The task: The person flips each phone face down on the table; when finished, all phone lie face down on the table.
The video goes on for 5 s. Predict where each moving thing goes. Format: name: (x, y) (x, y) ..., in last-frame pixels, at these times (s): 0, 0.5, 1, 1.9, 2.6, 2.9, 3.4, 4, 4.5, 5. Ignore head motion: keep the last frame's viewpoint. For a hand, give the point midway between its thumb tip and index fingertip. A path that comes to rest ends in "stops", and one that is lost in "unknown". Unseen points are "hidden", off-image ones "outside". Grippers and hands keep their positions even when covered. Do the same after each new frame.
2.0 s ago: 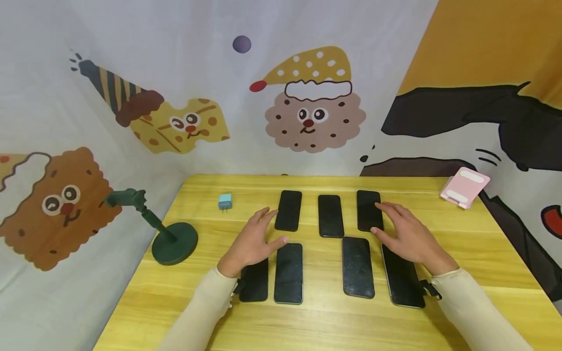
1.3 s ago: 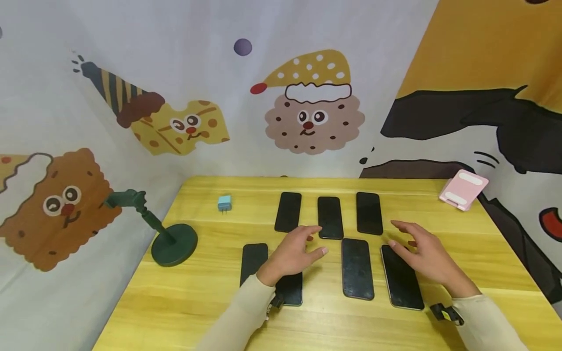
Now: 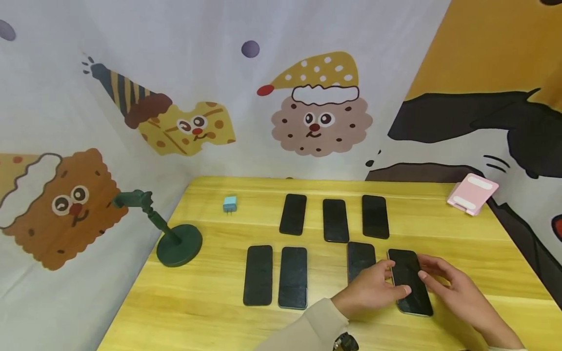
white phone: (410, 282) (409, 281) (404, 280) (409, 275) (416, 278) (418, 276) (413, 271) (405, 270) (405, 274) (404, 276)
left hand: (406, 277) (407, 277) (401, 271) (399, 262) (409, 270) (403, 266) (401, 260) (397, 257) (399, 262) (397, 263)

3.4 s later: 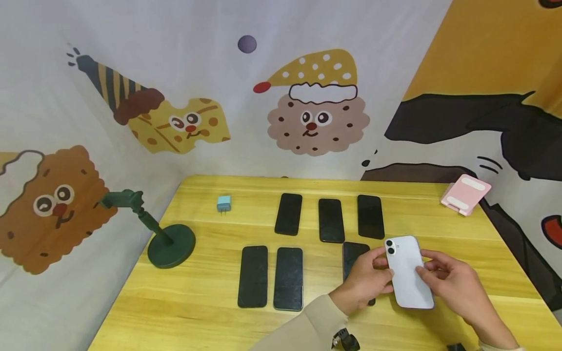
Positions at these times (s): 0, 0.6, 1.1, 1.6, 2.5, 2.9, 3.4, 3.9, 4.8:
pink phone: (354, 261) (354, 261) (354, 261) (354, 261) (354, 261) (360, 275) (359, 276) (356, 275) (364, 276)
left hand: (397, 261) (392, 258) (395, 263) (393, 264) (354, 258) (351, 258) (347, 258) (354, 259) (359, 267)
right hand: (421, 262) (414, 265) (413, 270) (413, 267) (369, 261) (368, 262) (362, 265) (353, 261) (366, 261)

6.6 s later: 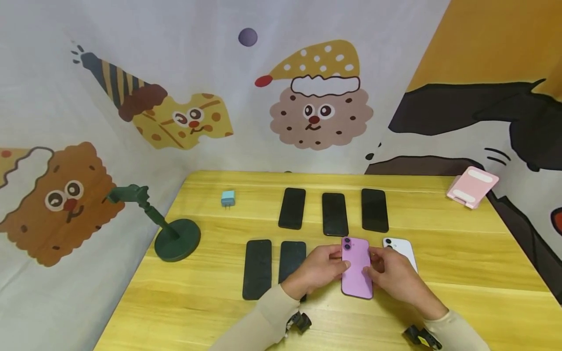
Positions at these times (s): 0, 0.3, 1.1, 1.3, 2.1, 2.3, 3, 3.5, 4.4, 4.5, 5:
teal phone: (291, 265) (291, 265) (291, 265) (291, 265) (291, 265) (291, 273) (301, 267) (307, 265) (318, 258) (317, 256) (312, 254)
left hand: (351, 257) (352, 254) (331, 252) (319, 251) (286, 254) (286, 253) (288, 248) (304, 249) (307, 251) (307, 250) (302, 247)
right hand: (368, 262) (369, 259) (355, 250) (344, 250) (307, 258) (306, 260) (308, 259) (309, 253) (323, 247) stops

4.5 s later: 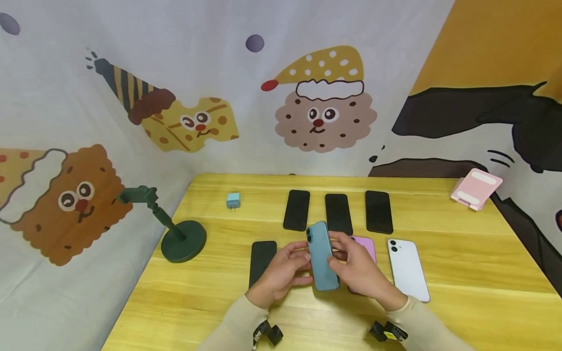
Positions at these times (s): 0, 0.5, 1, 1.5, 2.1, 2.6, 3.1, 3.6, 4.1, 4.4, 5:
black phone: (261, 264) (261, 264) (261, 264) (261, 264) (261, 264) (261, 264) (261, 264) (265, 269) (265, 266) (267, 265) (277, 263)
left hand: (312, 251) (307, 247) (311, 250) (313, 250) (312, 247) (287, 248) (258, 250) (251, 251) (251, 249) (258, 250) (275, 247)
right hand: (328, 246) (326, 245) (332, 256) (330, 260) (331, 256) (312, 250) (284, 252) (275, 257) (273, 258) (273, 259) (278, 250)

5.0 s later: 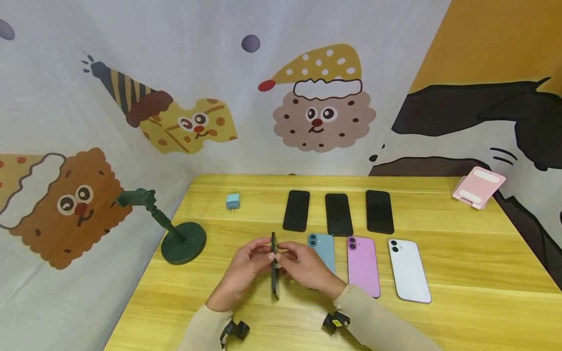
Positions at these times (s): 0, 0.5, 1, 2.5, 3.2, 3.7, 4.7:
black phone: (275, 265) (286, 266) (282, 258) stops
left hand: (274, 248) (282, 252) (272, 249) (276, 244) (278, 242) (282, 231) (289, 207)
right hand: (277, 252) (283, 254) (283, 246) (289, 252) (296, 249) (295, 237) (303, 210)

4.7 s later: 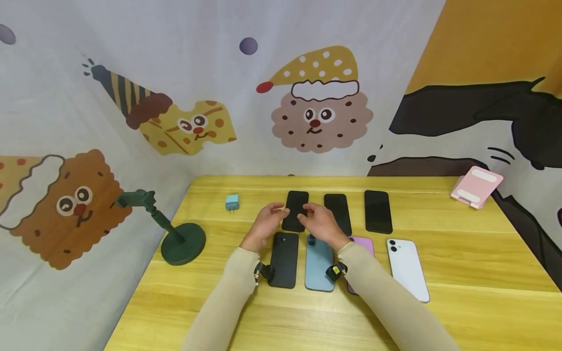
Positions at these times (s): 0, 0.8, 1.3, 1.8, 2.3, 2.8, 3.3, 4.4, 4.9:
left hand: (288, 207) (284, 204) (293, 204) (304, 204) (300, 203) (295, 202) (294, 201) (293, 208) (296, 203)
right hand: (302, 210) (301, 210) (299, 206) (305, 203) (309, 202) (306, 199) (312, 200) (312, 210) (315, 207)

